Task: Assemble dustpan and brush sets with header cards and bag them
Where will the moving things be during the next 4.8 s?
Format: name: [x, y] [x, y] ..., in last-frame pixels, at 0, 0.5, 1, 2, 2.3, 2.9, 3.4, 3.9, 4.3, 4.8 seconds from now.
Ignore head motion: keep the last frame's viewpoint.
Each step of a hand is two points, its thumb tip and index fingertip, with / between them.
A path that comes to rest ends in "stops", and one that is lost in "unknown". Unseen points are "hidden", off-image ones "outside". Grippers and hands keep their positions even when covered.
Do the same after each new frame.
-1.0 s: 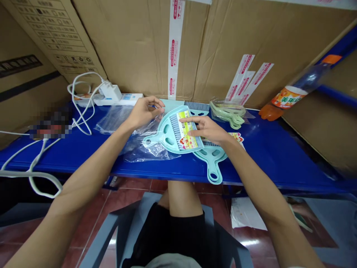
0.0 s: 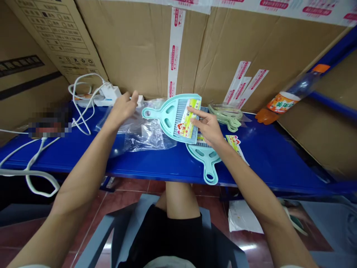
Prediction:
light blue dustpan and brush set with header card: [176, 117] [183, 113] [183, 114] [186, 114] [186, 113] [187, 113] [188, 112] [189, 111] [189, 112] [187, 113]
clear plastic bag: [144, 131] [157, 116] [164, 115] [169, 113] [170, 113] [172, 114] [174, 113] [176, 112] [177, 113] [178, 114]
left hand: [139, 91]/[139, 99] [155, 104]/[156, 99] [161, 108]/[163, 104] [160, 107]/[163, 104] [159, 107]/[161, 104] [159, 109]/[157, 108] [159, 108]/[157, 107] [160, 106]/[163, 103] [167, 111]/[167, 111] [161, 109]/[164, 109]
right hand: [188, 120]/[185, 108] [192, 116]/[191, 105] [193, 119]/[190, 101] [196, 118]/[193, 104] [189, 122]/[191, 102] [203, 106]/[208, 95] [204, 106]/[196, 107] [205, 107]/[204, 111] [206, 108]/[206, 112] [198, 113]/[200, 101]

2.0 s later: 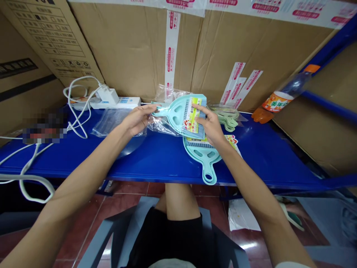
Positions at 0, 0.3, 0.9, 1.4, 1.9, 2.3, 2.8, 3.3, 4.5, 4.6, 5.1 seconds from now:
clear plastic bag: [166, 115] [167, 114] [169, 115] [171, 114] [173, 114] [174, 114] [175, 115] [175, 114] [175, 119] [175, 119] [177, 116]
left hand: [157, 108]/[159, 106] [156, 109]/[158, 106] [156, 111]/[154, 109] [156, 110]/[154, 109] [157, 107]/[160, 104] [164, 112]/[164, 112] [158, 110]/[161, 111] stops
right hand: [193, 119]/[190, 105] [186, 123]/[188, 103] [199, 107]/[204, 95] [201, 107]/[193, 108] [202, 108]/[201, 111] [202, 108]/[203, 112] [195, 113]/[196, 102] [192, 116]/[191, 103] [192, 119]/[188, 111] [191, 120]/[187, 111] [200, 109]/[205, 96]

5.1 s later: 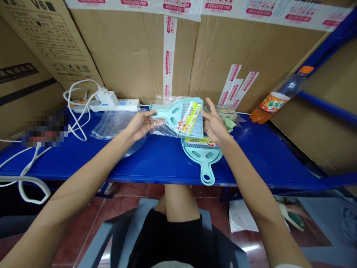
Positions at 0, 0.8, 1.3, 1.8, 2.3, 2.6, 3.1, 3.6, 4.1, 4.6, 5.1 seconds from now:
light blue dustpan and brush set with header card: [182, 117] [180, 114] [181, 117] [178, 116] [181, 116] [185, 113] [236, 91] [231, 108] [223, 110] [213, 109] [223, 110]
clear plastic bag: [176, 118] [185, 116] [188, 119] [184, 119] [188, 118] [193, 115] [240, 91] [231, 105] [222, 108] [212, 107] [223, 108]
left hand: [156, 112]/[157, 112] [152, 110]/[153, 111] [153, 109]/[155, 112] [152, 109]/[153, 111] [152, 110]/[154, 112] [158, 111]/[158, 113] [160, 107]/[166, 110] [168, 116]/[172, 119] [167, 114]/[169, 117] [160, 109]/[160, 113] [167, 118]/[170, 122]
right hand: [198, 111]/[203, 98] [203, 111]/[204, 107] [196, 111]/[202, 113] [194, 111]/[200, 106] [195, 113]/[213, 97] [202, 114]/[217, 94] [242, 99]/[243, 93] [232, 99]/[225, 98] [225, 102]/[225, 103] [217, 112]/[216, 107] [200, 139]/[202, 138]

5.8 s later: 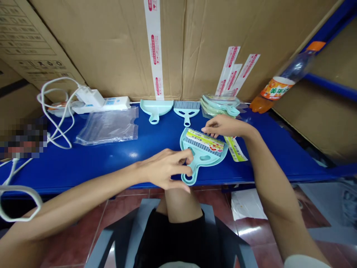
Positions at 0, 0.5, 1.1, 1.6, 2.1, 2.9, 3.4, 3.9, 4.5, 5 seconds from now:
light blue dustpan and brush set with header card: [202, 147] [189, 141] [185, 142] [182, 129] [180, 127] [198, 103] [201, 98] [198, 99] [179, 137] [167, 131]
clear plastic bag: hidden hidden hidden hidden hidden hidden [103, 108] [157, 163] [145, 162] [129, 149]
left hand: [192, 192]/[188, 176] [170, 155]/[161, 150] [163, 150]/[168, 131] [163, 140]/[161, 123] [161, 137]/[159, 121] unknown
right hand: [198, 133]/[208, 136] [198, 138]/[206, 137] [196, 138]/[199, 125] [192, 131]/[185, 121] [191, 129]/[189, 118] [207, 108]/[205, 98] [211, 105]/[211, 94] [207, 113]/[208, 90] [194, 145]/[181, 123] [182, 143]/[175, 119]

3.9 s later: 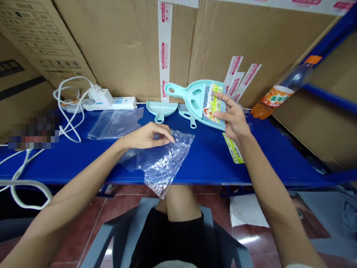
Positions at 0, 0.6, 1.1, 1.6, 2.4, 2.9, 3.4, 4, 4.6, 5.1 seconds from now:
light blue dustpan and brush set with header card: [203, 102] [186, 136] [178, 130] [180, 120] [186, 119] [187, 121] [189, 124] [189, 116] [188, 115] [186, 115]
clear plastic bag: [162, 159] [153, 160] [143, 146] [139, 127] [164, 120] [168, 124] [172, 128] [179, 117] [189, 118] [194, 118]
left hand: [170, 143]/[174, 144] [174, 138]/[172, 134] unknown
right hand: [210, 116]/[212, 95] [197, 144]/[186, 124] [186, 142]/[180, 120] [189, 133]/[189, 113] [193, 130]/[193, 110] [193, 134]/[189, 113] [193, 137]/[187, 113] [205, 106]/[196, 113] [206, 112]/[206, 111] [211, 110]/[207, 110]

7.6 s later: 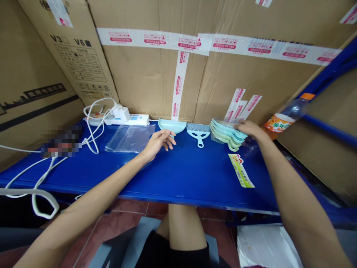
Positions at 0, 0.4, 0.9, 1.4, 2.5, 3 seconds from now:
light blue dustpan and brush set with header card: [230, 129] [228, 137] stops
clear plastic bag: [231, 127] [229, 137] stops
light blue dustpan: [172, 127] [174, 130] [173, 133] [177, 135] [187, 156] [192, 158]
small light blue hand brush: [198, 132] [199, 134] [199, 134] [201, 121] [210, 144] [200, 147]
left hand: [173, 131]/[174, 137] [170, 139]/[170, 141] [171, 140]/[170, 142] [173, 150]/[170, 149] [174, 157]/[172, 155] [179, 164]/[182, 150]
right hand: [236, 124]/[238, 125] [200, 139]/[197, 138] [201, 145]/[200, 146] [218, 124]/[218, 124] [224, 126]/[217, 124] [195, 144]/[185, 143]

